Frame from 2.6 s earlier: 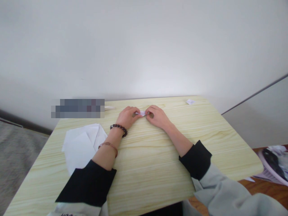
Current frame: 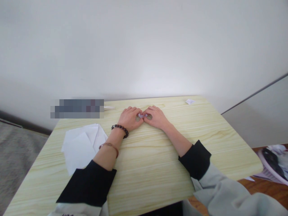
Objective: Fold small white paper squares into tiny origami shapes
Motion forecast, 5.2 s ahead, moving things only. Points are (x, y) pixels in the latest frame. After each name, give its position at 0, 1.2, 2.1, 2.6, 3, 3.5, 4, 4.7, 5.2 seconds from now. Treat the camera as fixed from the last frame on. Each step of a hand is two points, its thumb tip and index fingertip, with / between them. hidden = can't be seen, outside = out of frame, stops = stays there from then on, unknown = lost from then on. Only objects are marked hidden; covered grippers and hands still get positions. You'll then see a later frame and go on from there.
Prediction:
tiny white folded origami piece: (142, 116) (143, 111) (155, 108) (188, 107) (192, 107) stops
left hand: (142, 118)/(142, 117) (139, 111)/(140, 111) (145, 117)/(144, 112) (148, 120)/(147, 112) (148, 120)/(147, 112) (147, 119)/(147, 112) (112, 138)/(113, 125) (108, 135)/(103, 125) (108, 137)/(105, 124)
right hand: (144, 117)/(143, 117) (147, 111)/(146, 110) (160, 106)/(158, 106) (195, 107)/(192, 107) (199, 107)/(197, 105) (173, 109)/(171, 105) (145, 117)/(142, 115) stops

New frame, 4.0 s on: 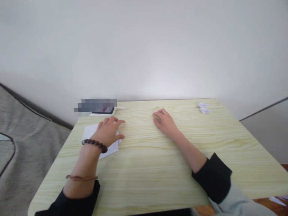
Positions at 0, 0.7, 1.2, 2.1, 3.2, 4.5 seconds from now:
white paper square: (104, 143) (104, 143) (104, 143) (103, 137) (95, 138) (158, 108)
left hand: (123, 135)/(125, 123) (120, 132)/(116, 123) (120, 134)/(118, 122) (107, 142)/(110, 131) (111, 133)/(108, 133) (149, 115)/(143, 119)
right hand: (155, 118)/(152, 115) (154, 118)/(152, 116) (154, 118)/(152, 116) (154, 119)/(151, 116) (155, 119)/(152, 116) (158, 111)/(156, 115)

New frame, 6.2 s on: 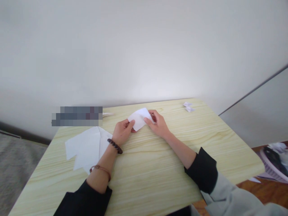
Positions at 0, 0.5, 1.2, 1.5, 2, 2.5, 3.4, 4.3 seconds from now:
left hand: (137, 120)/(137, 122) (134, 117)/(138, 117) (138, 121)/(137, 118) stops

